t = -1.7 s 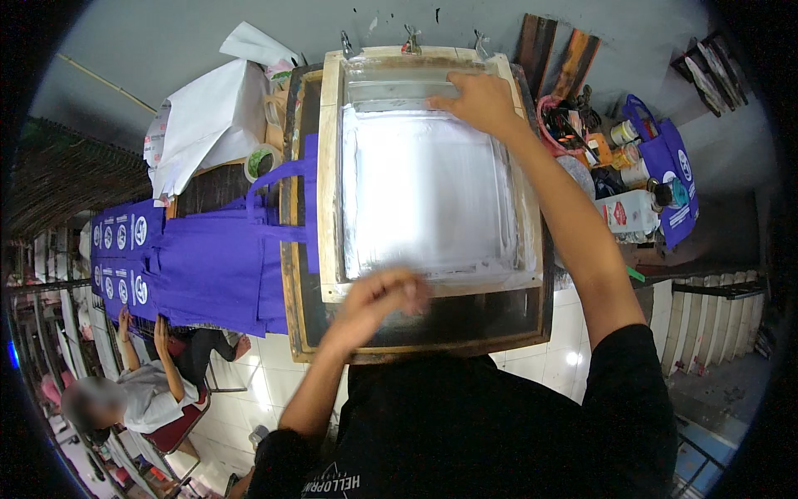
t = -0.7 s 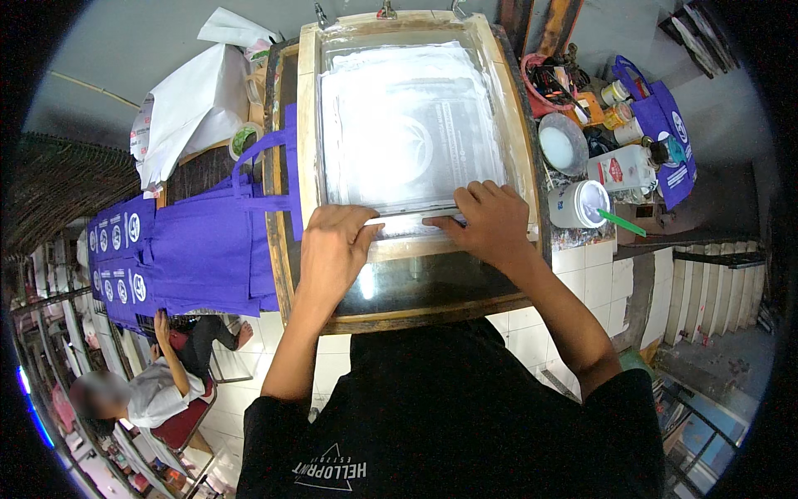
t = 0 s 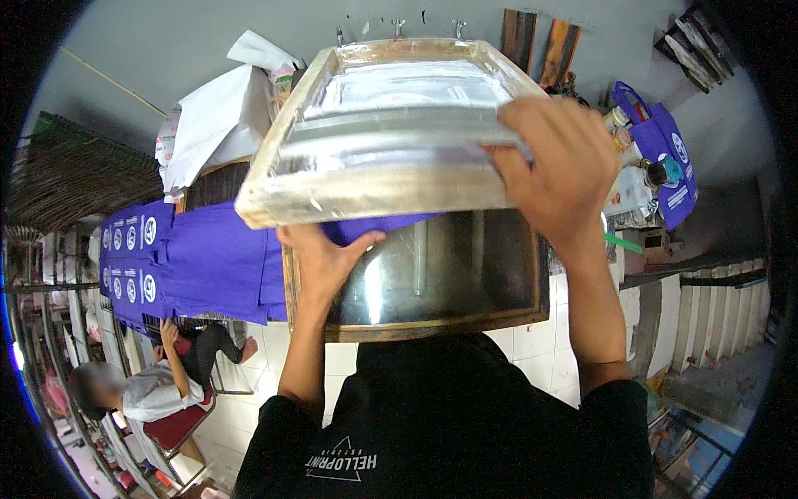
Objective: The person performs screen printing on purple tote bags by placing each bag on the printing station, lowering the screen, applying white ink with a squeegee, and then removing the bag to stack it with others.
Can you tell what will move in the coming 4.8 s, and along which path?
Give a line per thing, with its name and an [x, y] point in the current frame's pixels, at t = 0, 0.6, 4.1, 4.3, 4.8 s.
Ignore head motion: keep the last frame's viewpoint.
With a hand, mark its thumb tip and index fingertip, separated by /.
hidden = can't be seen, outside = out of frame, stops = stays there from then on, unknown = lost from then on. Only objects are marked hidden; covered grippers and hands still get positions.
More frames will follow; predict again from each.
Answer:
wooden screen printing frame: [399, 125] [398, 21] hidden hidden hidden
purple tote bag: [362, 227] [416, 107] hidden hidden hidden
purple tote bag: [227, 264] [227, 264] [366, 223] [377, 209] [394, 184]
left hand: [368, 231]/[301, 188] [374, 179]/[369, 163] [451, 201]/[442, 160] [465, 193]/[453, 147] [487, 171]/[464, 127]
right hand: [484, 141]/[510, 125] outside unknown

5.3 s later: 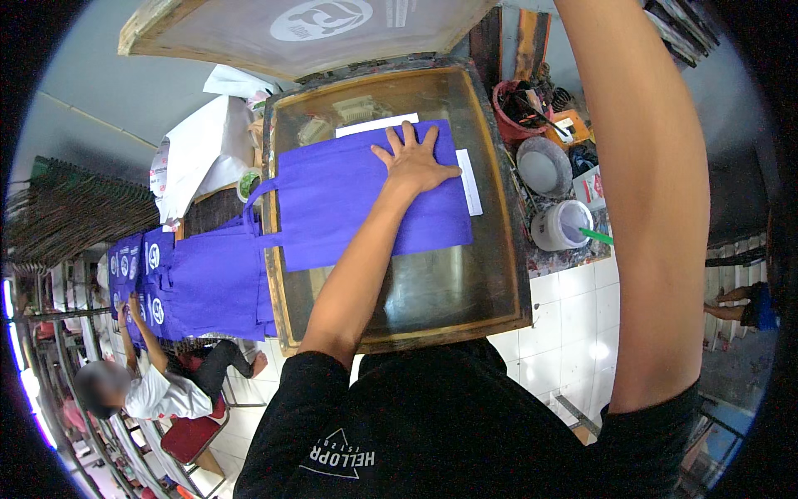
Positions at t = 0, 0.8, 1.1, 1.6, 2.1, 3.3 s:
wooden screen printing frame: [322, 30] [392, 174] [393, 173] [391, 173] [391, 173] [358, 149]
metal squeegee: hidden [377, 252] [369, 169] [362, 99] [364, 138] [341, 188]
purple tote bag: [372, 196] [284, 214] [284, 214] [284, 214] [284, 214] hidden
left hand: [460, 170]/[429, 129] [385, 287]/[392, 298] [387, 292]/[391, 302] [377, 282]/[392, 282] [342, 145]/[335, 137] [326, 260]/[258, 231]
right hand: outside [408, 248]/[436, 233] [391, 171]/[417, 154] [380, 106]/[405, 85] [385, 147]/[412, 127] [416, 193]/[430, 172]

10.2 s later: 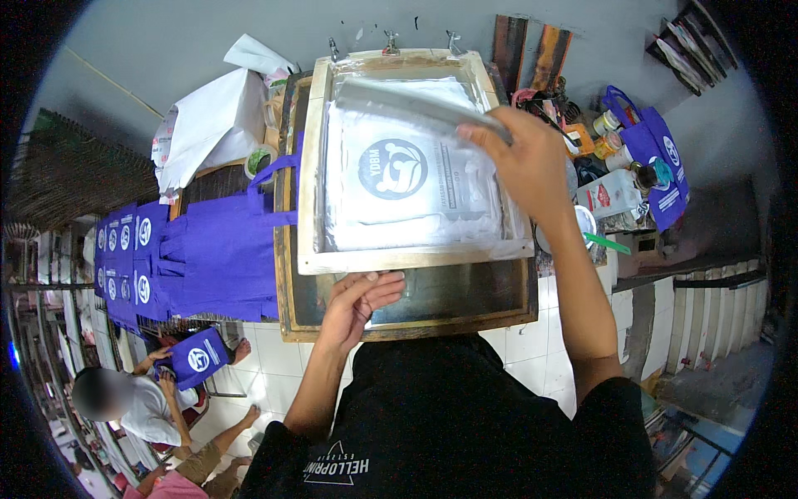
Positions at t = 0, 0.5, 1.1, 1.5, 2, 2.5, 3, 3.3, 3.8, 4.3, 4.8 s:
metal squeegee: [418, 110] [398, 119] [382, 89] [383, 87] [385, 90] [383, 88] [382, 71] [376, 86] [366, 184] [407, 174] [386, 77]
left hand: [370, 272]/[389, 271] [338, 285]/[356, 291] [346, 188]/[347, 143] [343, 187]/[341, 137] [325, 194]/[319, 147] [388, 218]/[414, 175] [286, 271]/[272, 269] [273, 289]/[283, 290] stops
right hand: [464, 130]/[486, 127] [414, 124]/[419, 111] [407, 93]/[413, 83] [405, 94]/[416, 83] [407, 94]/[415, 84] [401, 96]/[411, 82] [398, 77]/[412, 63] [389, 92]/[399, 74] [375, 186]/[377, 163] [432, 160]/[432, 150] [413, 80]/[434, 71]

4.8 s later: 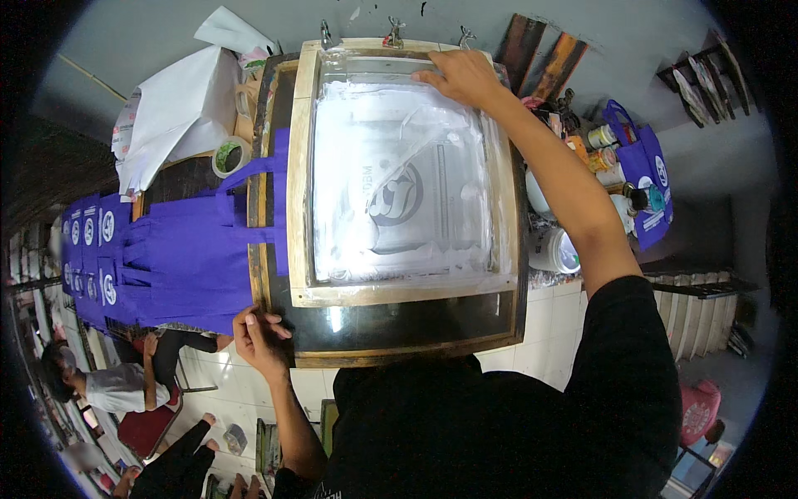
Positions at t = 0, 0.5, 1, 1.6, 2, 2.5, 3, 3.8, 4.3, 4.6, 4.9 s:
metal squeegee: [384, 69] [439, 127] [476, 179] [469, 185] [406, 116] [398, 101] [383, 269] [386, 77] [390, 94] [394, 139] [399, 193]
left hand: [248, 315]/[256, 305] [271, 296]/[279, 286] [274, 301]/[283, 290] [271, 297]/[283, 289] [271, 293]/[281, 286] [264, 290]/[277, 286] [262, 290]/[276, 285] [259, 209]/[260, 192] [363, 94]/[351, 82] [362, 140]/[350, 126] [361, 198]/[351, 186]
right hand: [416, 76]/[440, 67] [451, 150]/[478, 155] [485, 195]/[506, 212] [465, 174]/[480, 186] [442, 152]/[456, 146] [435, 117]/[451, 116] [428, 269]/[437, 263] [420, 93]/[431, 85] [423, 108]/[448, 102] [424, 150]/[453, 143] [429, 204]/[458, 193]

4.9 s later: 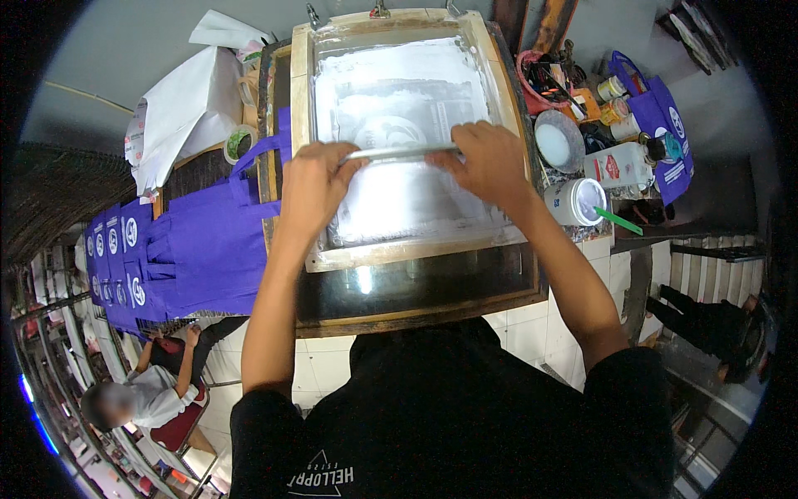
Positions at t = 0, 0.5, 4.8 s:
wooden screen printing frame: [407, 137] [407, 137] outside
metal squeegee: [401, 152] [405, 217] hidden
purple tote bag: [209, 256] [209, 256] [394, 157]
left hand: [364, 160]/[354, 150] [364, 254]/[336, 207] [479, 143]/[452, 96]
right hand: [433, 160]/[463, 148] [447, 223]/[467, 211] unknown

